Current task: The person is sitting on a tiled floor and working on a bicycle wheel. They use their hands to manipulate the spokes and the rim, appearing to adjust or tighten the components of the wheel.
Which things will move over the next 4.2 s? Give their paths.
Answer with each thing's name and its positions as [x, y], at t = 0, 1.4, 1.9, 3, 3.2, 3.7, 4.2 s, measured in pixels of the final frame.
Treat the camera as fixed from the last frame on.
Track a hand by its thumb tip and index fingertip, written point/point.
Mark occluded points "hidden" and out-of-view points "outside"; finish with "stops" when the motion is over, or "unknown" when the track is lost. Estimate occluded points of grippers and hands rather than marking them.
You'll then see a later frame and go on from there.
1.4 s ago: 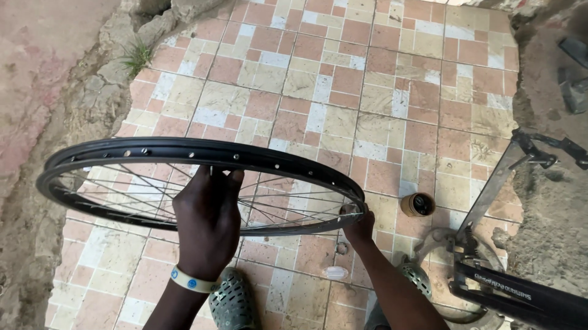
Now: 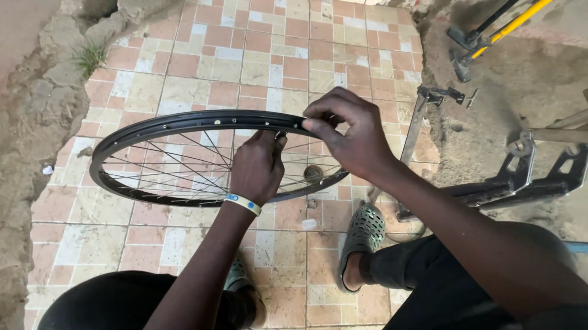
black spoked bicycle wheel: [225, 159] [234, 152] [243, 148] stops
left hand: [280, 139]/[281, 136] [286, 137]/[289, 129] [289, 133]/[290, 131] [288, 134]/[292, 129] [286, 133]/[291, 131] stops
right hand: [303, 120]/[304, 113] [294, 117]/[287, 117] [303, 116]/[295, 116] [313, 114]/[296, 114] [314, 112]/[296, 112] [310, 117]/[291, 115] [314, 115]/[291, 112]

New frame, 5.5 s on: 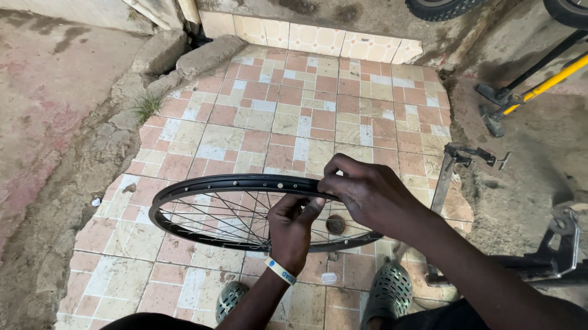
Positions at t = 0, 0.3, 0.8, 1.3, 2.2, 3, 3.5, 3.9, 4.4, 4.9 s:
black spoked bicycle wheel: [265, 214] [265, 212] [264, 216] [268, 213] [274, 211] [264, 220] [257, 231] [256, 223] [265, 211] [268, 211]
left hand: [323, 199]/[320, 196] [318, 192]/[325, 190] [317, 199]/[319, 194] [324, 204]/[320, 197] [325, 203]/[325, 182] [319, 201]/[328, 191] [322, 202]/[333, 195] [327, 195]/[320, 173] [313, 188]/[327, 183] [315, 188]/[327, 178]
right hand: [335, 187]/[321, 188] [334, 183]/[326, 191] [329, 191]/[317, 198] [337, 193]/[319, 190] [336, 192]/[328, 200] [338, 189]/[325, 197] [340, 188]/[320, 200] [338, 182]/[321, 189] [333, 183]/[326, 179] [337, 181]/[327, 172]

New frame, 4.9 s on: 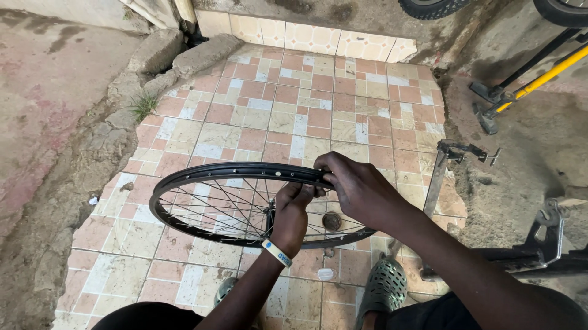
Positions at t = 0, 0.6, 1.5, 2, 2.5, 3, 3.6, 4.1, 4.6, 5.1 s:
black spoked bicycle wheel: [263, 206] [260, 202] [245, 194] [258, 192] [212, 165] [222, 152] [228, 147] [231, 152] [239, 153] [240, 152]
small metal bearing ring: [329, 252] [329, 252] [329, 252] [329, 252] [329, 252] [329, 252] [329, 252] [329, 252] [329, 252] [314, 250]
left hand: [309, 184]/[320, 174] [306, 176]/[311, 172] [242, 154]/[249, 154] [249, 150]/[255, 148] [236, 132]/[237, 132] [246, 129]/[253, 124] [254, 129]/[259, 124] [266, 135]/[274, 131] [278, 136]/[287, 130] [283, 132]/[291, 130]
right hand: [328, 176]/[319, 167] [328, 172]/[314, 162] [347, 188]/[336, 167] [348, 176]/[346, 162] [330, 190]/[331, 157] [328, 237]/[334, 228] [332, 242]/[334, 247] [333, 245]/[338, 236] [324, 262]/[332, 252] [313, 259]/[315, 251]

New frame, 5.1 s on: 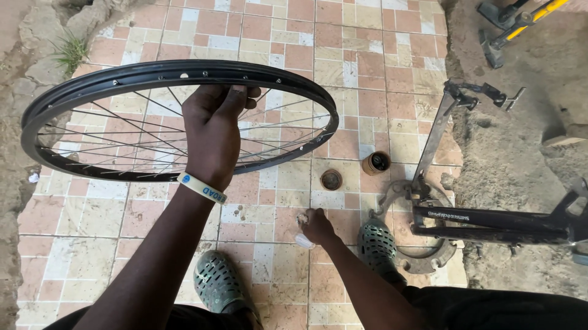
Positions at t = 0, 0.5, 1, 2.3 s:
black spoked bicycle wheel: [179, 121] [165, 125] [152, 125] [198, 157]
small metal bearing ring: [302, 218] [303, 217] [310, 179] hidden
left hand: [243, 85]/[255, 82] [215, 89]/[227, 89] [197, 88]/[202, 88] [230, 106]/[242, 95]
right hand: [302, 224]/[304, 215] [299, 229]/[301, 217] [316, 164]/[322, 160] [295, 138]/[308, 86]

